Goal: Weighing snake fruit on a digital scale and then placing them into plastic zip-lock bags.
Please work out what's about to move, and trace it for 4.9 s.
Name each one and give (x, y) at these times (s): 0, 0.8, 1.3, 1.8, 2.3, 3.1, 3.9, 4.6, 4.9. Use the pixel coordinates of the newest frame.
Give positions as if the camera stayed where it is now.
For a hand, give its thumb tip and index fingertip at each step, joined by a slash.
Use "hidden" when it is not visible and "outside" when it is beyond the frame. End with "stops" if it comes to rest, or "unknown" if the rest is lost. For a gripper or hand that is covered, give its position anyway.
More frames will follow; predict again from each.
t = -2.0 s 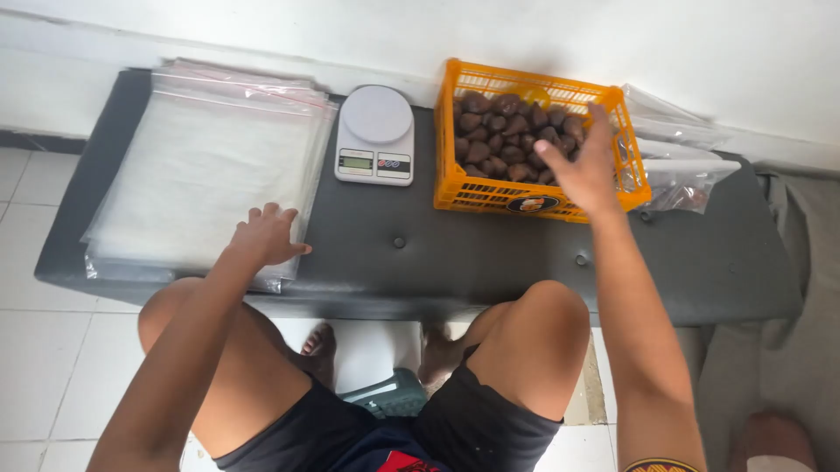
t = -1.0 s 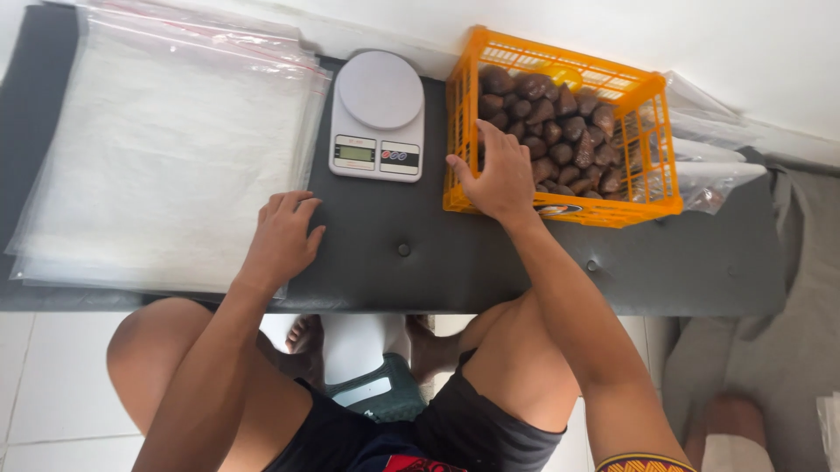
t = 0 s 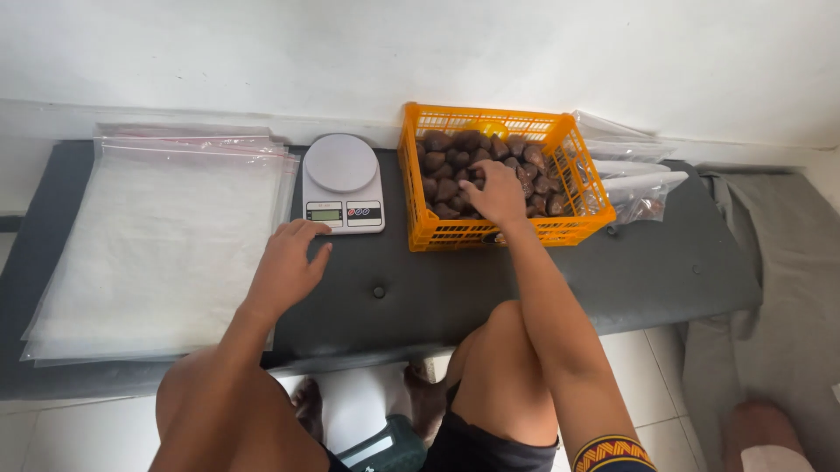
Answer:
brown snake fruit: hidden hidden (430, 181) (386, 212) (358, 153) (341, 135) stops
left hand: (327, 246)/(329, 233) (319, 214)/(321, 206) (361, 213)/(361, 191) (375, 226)/(377, 212) (337, 201)/(333, 181) (329, 196)/(327, 192) (327, 225)/(331, 207) stops
right hand: (461, 183)/(471, 170) (472, 201)/(487, 188) (428, 189)/(427, 167) (390, 220)/(390, 198) (349, 165)/(357, 143) (353, 128)/(363, 115) (480, 212)/(485, 195) (485, 222)/(487, 223) (480, 207)/(485, 199)

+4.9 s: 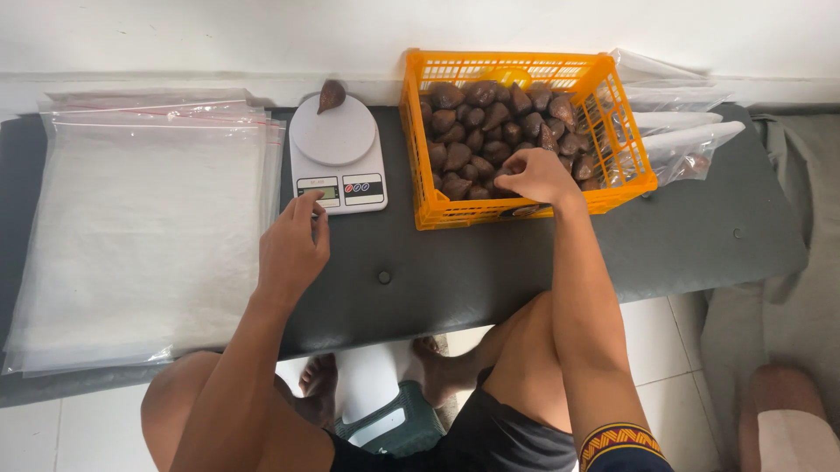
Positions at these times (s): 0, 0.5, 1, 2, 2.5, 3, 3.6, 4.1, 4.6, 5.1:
brown snake fruit: (508, 176) (450, 193) (386, 238) (300, 189) (296, 122) (302, 104) stops
left hand: (320, 219)/(321, 196) (370, 229)/(364, 213) (403, 262)/(379, 217) (305, 187)/(289, 174) (295, 116)/(281, 113) (297, 105)/(282, 102) (306, 125)/(290, 108) (325, 192)/(318, 172) (300, 207)/(296, 185) (300, 201)/(296, 181)
right hand: (498, 181)/(504, 170) (475, 185)/(456, 165) (396, 227)/(390, 215) (464, 169)/(470, 173) (472, 173)/(473, 178) (475, 175)/(474, 179) (475, 174)/(473, 178) (466, 177)/(467, 175) (442, 161)/(433, 138) (487, 134)/(477, 115)

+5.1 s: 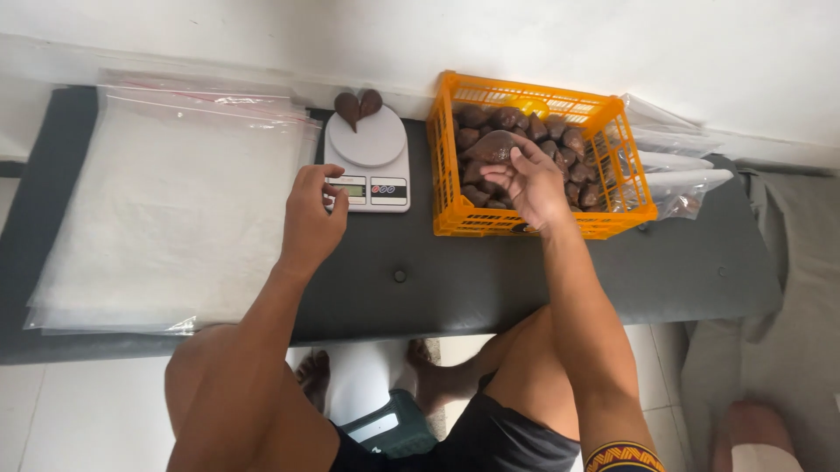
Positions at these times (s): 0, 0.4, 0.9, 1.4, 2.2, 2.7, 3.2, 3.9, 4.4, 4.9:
brown snake fruit: (492, 147) (453, 211) (420, 236) (370, 205) (341, 154) (345, 142) (345, 133) stops
left hand: (341, 192)/(340, 173) (417, 242)/(415, 221) (422, 250)/(410, 233) (373, 217)/(365, 204) (335, 162)/(331, 136) (341, 138)/(331, 128) (349, 130)/(326, 117) (351, 166)/(343, 152) (316, 250)/(277, 227) (313, 234)/(291, 215)
right hand: (513, 152)/(504, 135) (479, 221)/(463, 196) (427, 259)/(423, 226) (511, 210)/(523, 187) (534, 199)/(539, 185) (543, 199)/(547, 185) (542, 199)/(546, 185) (541, 196)/(543, 188) (522, 189)/(525, 202) (519, 196)/(522, 204)

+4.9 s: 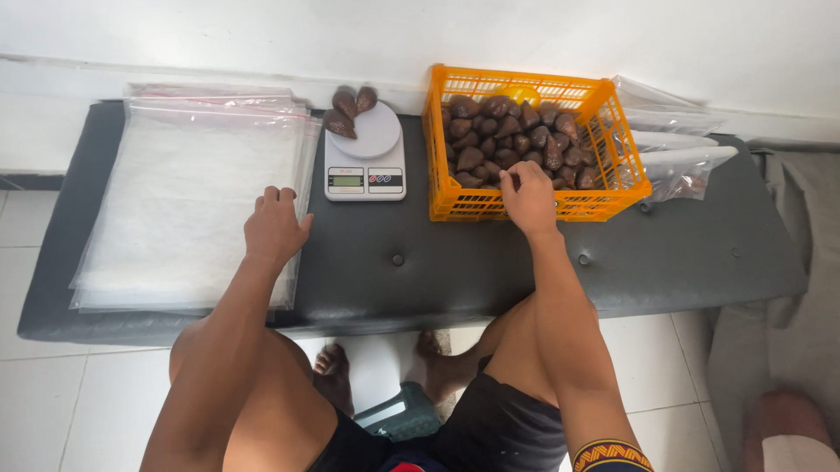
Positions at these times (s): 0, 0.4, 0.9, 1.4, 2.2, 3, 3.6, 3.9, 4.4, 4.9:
brown snake fruit: hidden hidden hidden (484, 137) (431, 134) (379, 115) stops
left hand: (309, 218)/(289, 201) (317, 197)/(308, 186) (319, 200)/(313, 189) (325, 197)/(323, 185) (429, 145)/(430, 119) (384, 140)/(389, 120) (330, 202)/(330, 190) (273, 200)/(268, 225) (290, 191)/(280, 169) (306, 198)/(301, 175)
right hand: (504, 173)/(508, 181) (492, 178)/(501, 171) (470, 178)/(490, 180) (494, 145)/(492, 123) (466, 153)/(457, 135) (463, 160)/(455, 155) (514, 155)/(514, 148) (533, 170)/(536, 161) (475, 164)/(478, 151) (475, 181)/(479, 162)

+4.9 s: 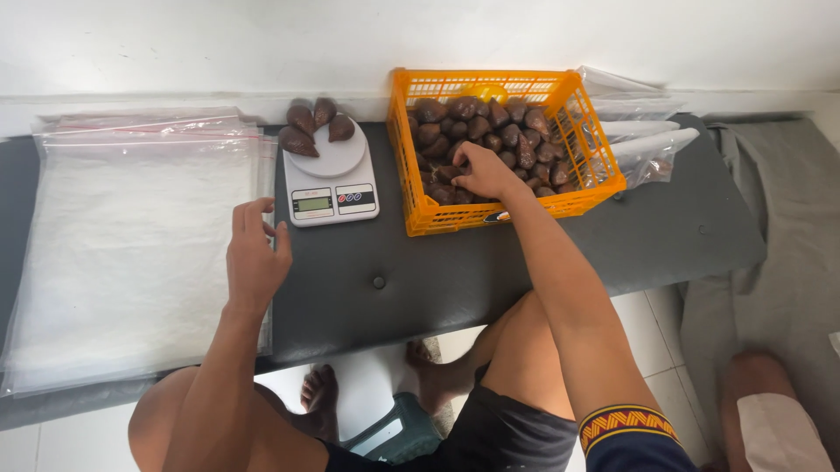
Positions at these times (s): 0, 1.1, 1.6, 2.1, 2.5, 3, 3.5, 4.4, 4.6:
brown snake fruit: (450, 172) (353, 141) (335, 145) (342, 141) stops
clear zip-lock bag: (144, 256) (144, 256) (144, 256) (144, 256) (144, 256) (144, 256) (144, 256) (144, 256) (161, 247)
left hand: (278, 227)/(270, 202) (267, 212)/(258, 189) (262, 209)/(247, 184) (263, 246)/(250, 240) (268, 249)/(246, 240) (223, 255)/(226, 243) (223, 265)/(219, 231) (272, 269)/(250, 261) (257, 268)/(250, 270)
right hand: (454, 183)/(457, 163) (341, 156)/(348, 131) (322, 160)/(329, 129) (402, 173)/(411, 173) (498, 184)/(496, 174) (492, 190)/(484, 193) (487, 197)/(480, 198) stops

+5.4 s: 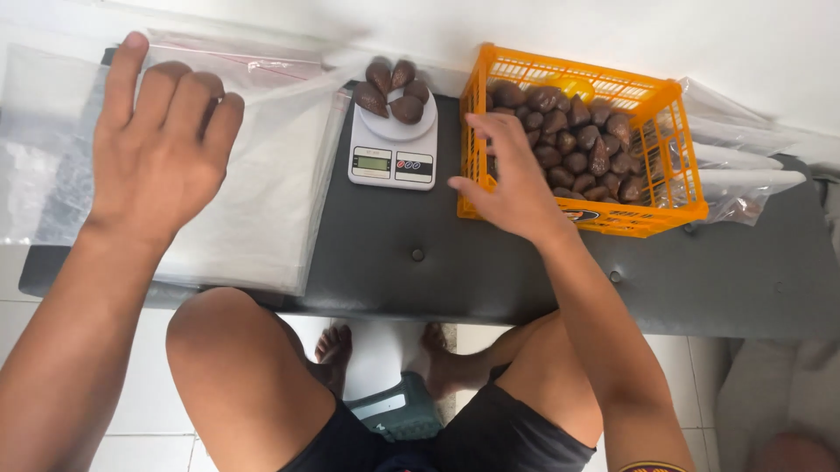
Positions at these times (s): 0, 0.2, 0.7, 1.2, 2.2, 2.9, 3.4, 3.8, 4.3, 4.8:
clear zip-lock bag: (164, 151) (189, 149) (183, 93) (363, 204) (349, 232) (208, 30) (265, 135) (280, 130) (270, 144) (271, 149)
left hand: (192, 93)/(215, 112) (134, 122)/(172, 132) outside (311, 154)/(309, 144) (322, 224)/(339, 210) outside (178, 233)/(153, 211) (197, 221)/(180, 214) (198, 222)/(185, 211) (202, 216)/(191, 207)
right hand: (452, 179)/(466, 120) (366, 169)/(354, 62) (348, 15)/(343, 19) (337, 176)/(357, 161) (341, 219)/(332, 209) (394, 13)/outside (393, 184)/(394, 172) (390, 189)/(403, 181) (375, 183)/(376, 177) (375, 181)/(372, 183)

